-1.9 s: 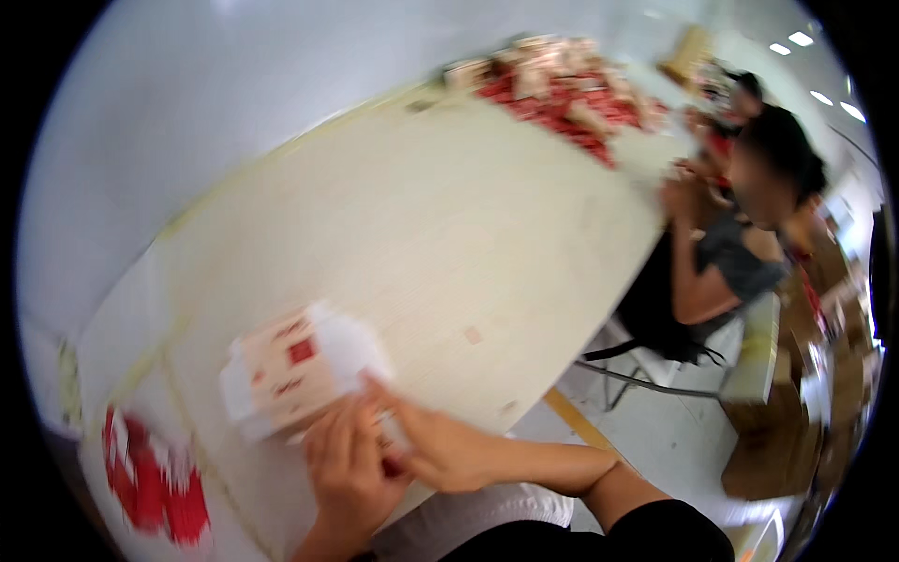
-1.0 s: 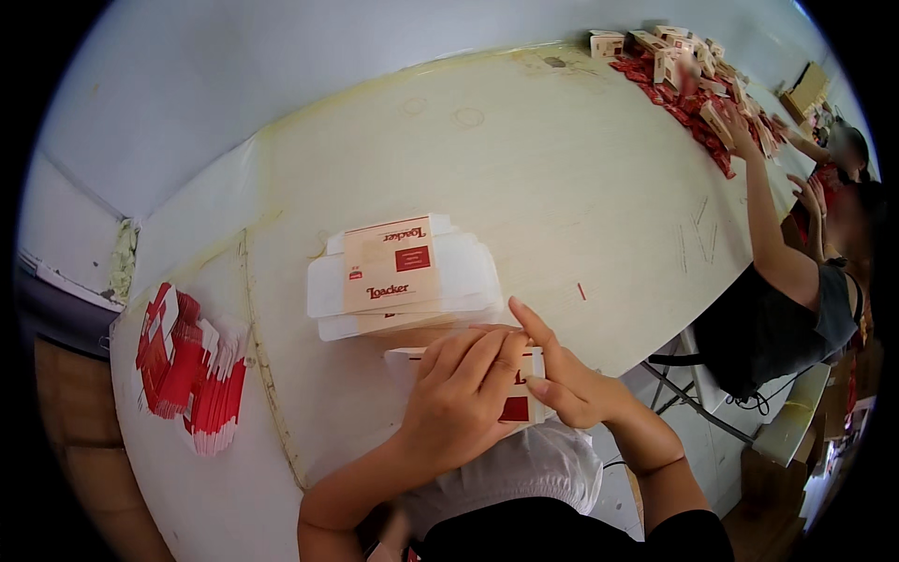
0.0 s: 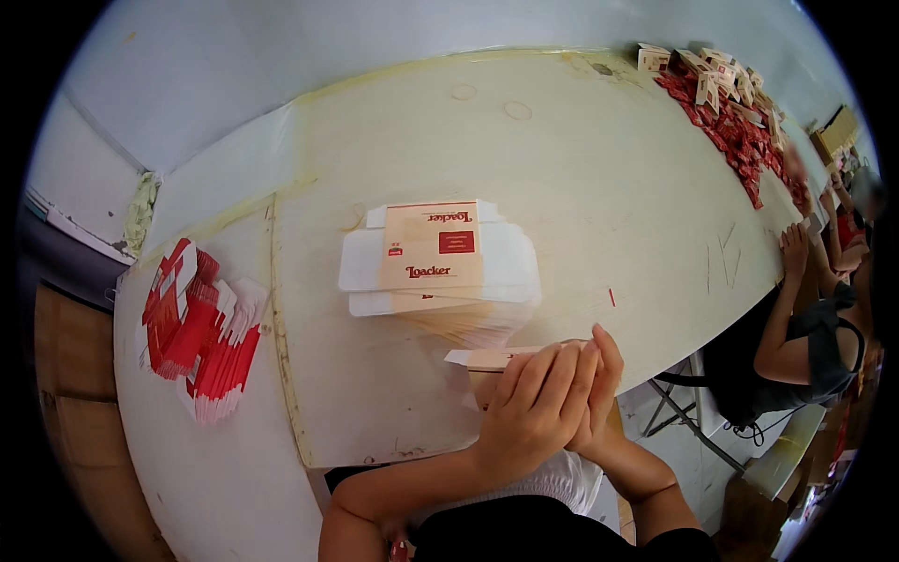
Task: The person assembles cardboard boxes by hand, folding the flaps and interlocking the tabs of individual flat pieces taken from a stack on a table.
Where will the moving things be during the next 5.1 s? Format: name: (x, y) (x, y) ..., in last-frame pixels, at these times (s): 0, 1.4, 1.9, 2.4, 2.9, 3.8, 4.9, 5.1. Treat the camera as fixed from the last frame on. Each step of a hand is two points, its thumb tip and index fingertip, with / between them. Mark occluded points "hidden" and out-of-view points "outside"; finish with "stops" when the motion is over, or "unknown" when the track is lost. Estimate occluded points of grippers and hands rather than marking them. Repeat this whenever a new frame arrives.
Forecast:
cream Loacker cardboard box: (523, 379) (731, 131) (731, 131) (731, 131) (731, 131) hidden hidden hidden
cream Loacker cardboard box: (431, 249) (427, 262) (428, 269) (436, 297) (461, 341) (489, 351) (560, 310) (566, 309)
cream Loacker cardboard box: hidden hidden hidden hidden (431, 271) (441, 388) stops
left hand: (571, 388)/(584, 347) (436, 309)/(433, 208) (449, 311)/(449, 210) (469, 335)/(465, 234) (478, 353)/(505, 298) (504, 344)/(527, 276) (528, 339)/(527, 266) (531, 340)/(536, 264)
right hand: (558, 377)/(591, 315) (514, 324)/(520, 270) (501, 316)/(511, 285) (533, 331)/(535, 239) (538, 331)/(562, 236) (543, 353)/(538, 256) (574, 325)/(592, 237) (576, 327)/(596, 239)

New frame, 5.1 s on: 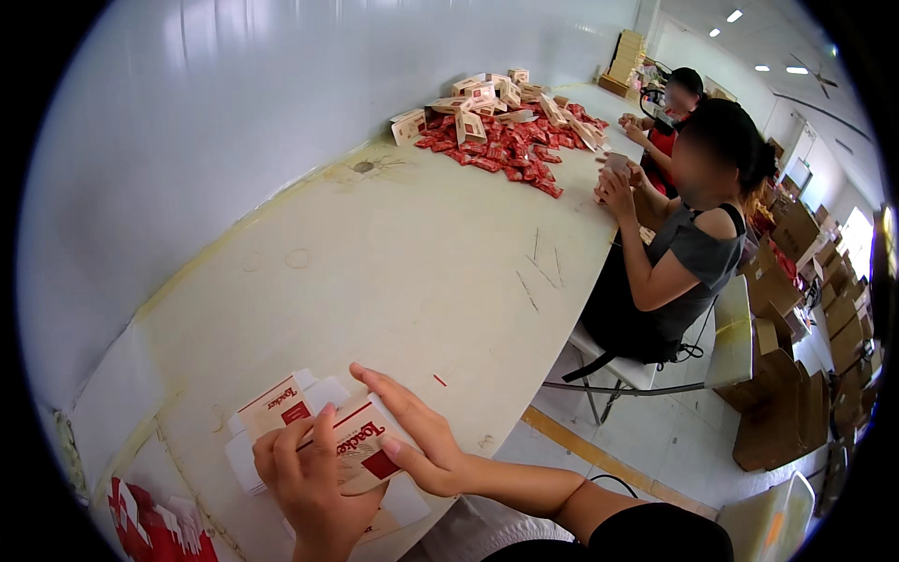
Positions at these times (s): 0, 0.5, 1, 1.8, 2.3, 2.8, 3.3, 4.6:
cream Loacker cardboard box: (351, 447) (342, 446) (298, 454) (299, 452) (323, 446) (397, 385) (474, 191) (474, 191)
cream Loacker cardboard box: (379, 513) (379, 513) (379, 513) (379, 513) (379, 513) (379, 513) (372, 513) (423, 499)
left hand: (379, 461)/(333, 414) (361, 460)/(331, 418) (373, 462)/(348, 412) (387, 459)/(368, 414) (415, 464)/(382, 411) (422, 488)/(357, 419) (390, 548)/(356, 479) (413, 507)/(385, 477)
right hand: (388, 444)/(363, 372) (390, 420)/(359, 366) (406, 403)/(375, 356) (401, 441)/(388, 359) (426, 441)/(419, 361) (465, 325)/(438, 319) (467, 331)/(453, 316) (420, 483)/(391, 433)

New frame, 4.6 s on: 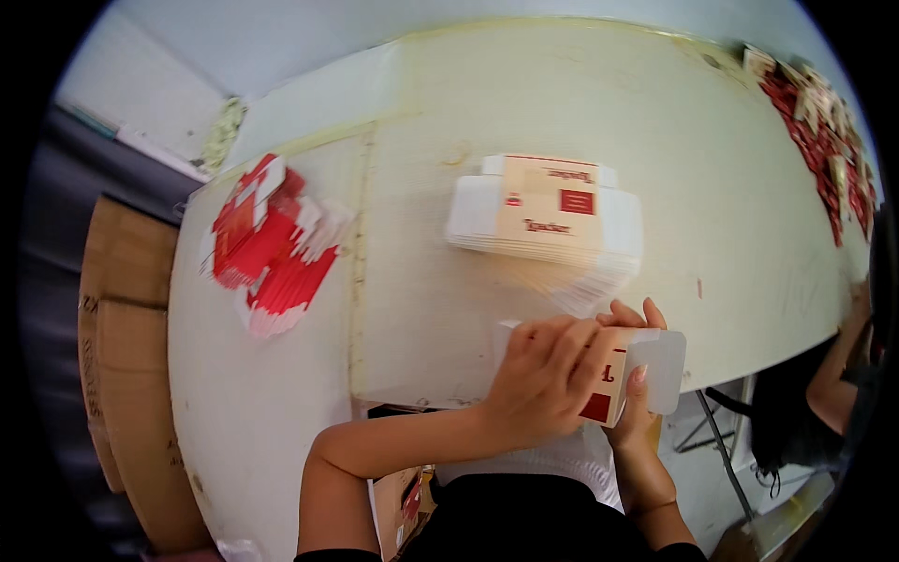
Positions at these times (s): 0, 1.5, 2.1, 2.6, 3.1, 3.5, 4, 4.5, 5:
cream Loacker cardboard box: (579, 374) (575, 340) (569, 343) (589, 346) (589, 345) (813, 138) (804, 134) stops
cream Loacker cardboard box: (549, 201) (549, 201) (549, 201) (549, 201) (549, 201) (549, 201) (546, 220) (535, 285) (555, 350)
left hand: (589, 376)/(613, 329) (600, 365)/(616, 316) (590, 366)/(617, 292) (577, 379)/(591, 309) (582, 382)/(595, 310) (561, 272)/(566, 138) (536, 276)/(564, 162) (553, 321)/(569, 236) (574, 367)/(608, 308)
right hand: (641, 362)/(638, 294) (599, 372)/(632, 295) (610, 341)/(617, 278) (615, 346)/(647, 282) (602, 367)/(633, 284) (823, 227)/(803, 213) (596, 280)/(613, 238) (625, 345)/(666, 273) (608, 346)/(649, 275)

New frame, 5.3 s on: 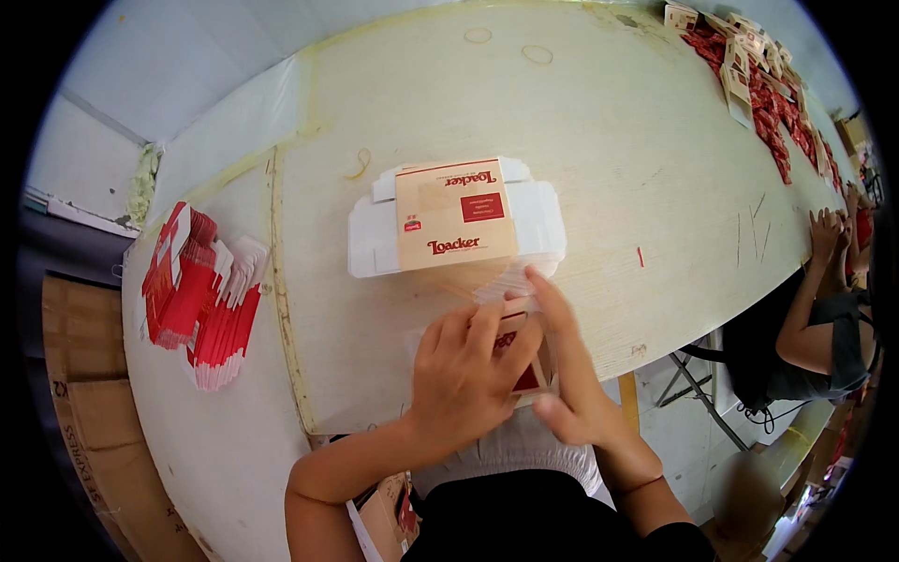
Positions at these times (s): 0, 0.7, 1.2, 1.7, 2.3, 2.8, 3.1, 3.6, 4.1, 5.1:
cream Loacker cardboard box: (492, 358) (493, 360) (492, 352) (501, 360) (716, 69) (672, 33) stops
cream Loacker cardboard box: (454, 214) (454, 214) (454, 214) (454, 214) (454, 214) (458, 218) (463, 213) (491, 319) (495, 355) (488, 351)
left hand: (517, 364)/(540, 317) (531, 363)/(527, 300) (540, 359)/(534, 315) (547, 353)/(557, 312) (481, 282)/(458, 147) (466, 278)/(459, 156) (483, 268)/(468, 149) (527, 351)/(518, 237) (524, 379)/(545, 321) (521, 359)/(530, 308)
right hand: (533, 371)/(544, 275) (542, 341)/(529, 275) (531, 362)/(541, 279) (541, 353)/(562, 274) (753, 194)/(727, 171) (523, 275)/(534, 226) (513, 279)/(531, 243) (560, 347)/(613, 232) (544, 360)/(582, 267) (549, 351)/(545, 279)

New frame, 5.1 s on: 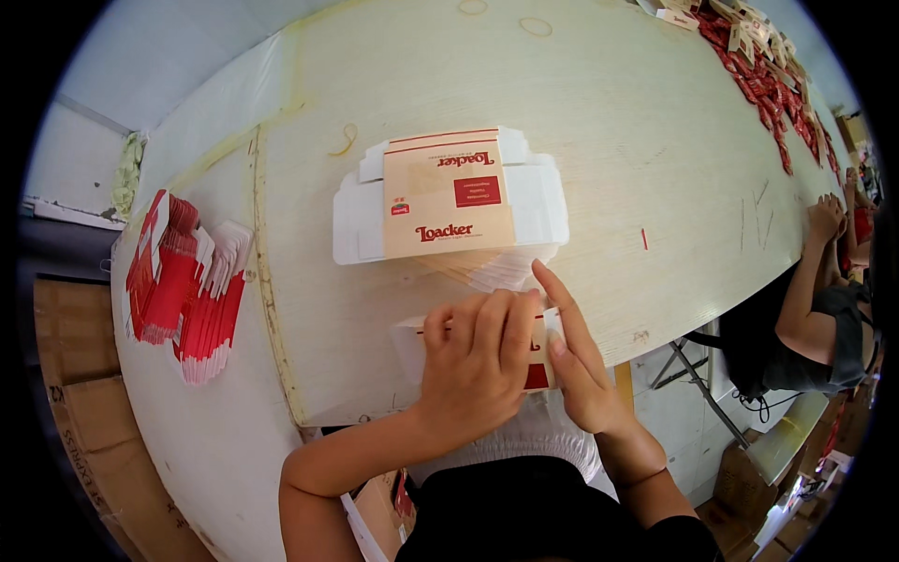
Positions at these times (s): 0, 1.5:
cream Loacker cardboard box: (486, 351) (732, 50)
cream Loacker cardboard box: (447, 195) (453, 223)
left hand: (518, 346)/(528, 293) (465, 261)/(473, 146)
right hand: (549, 340)/(543, 261) (534, 279)/(546, 243)

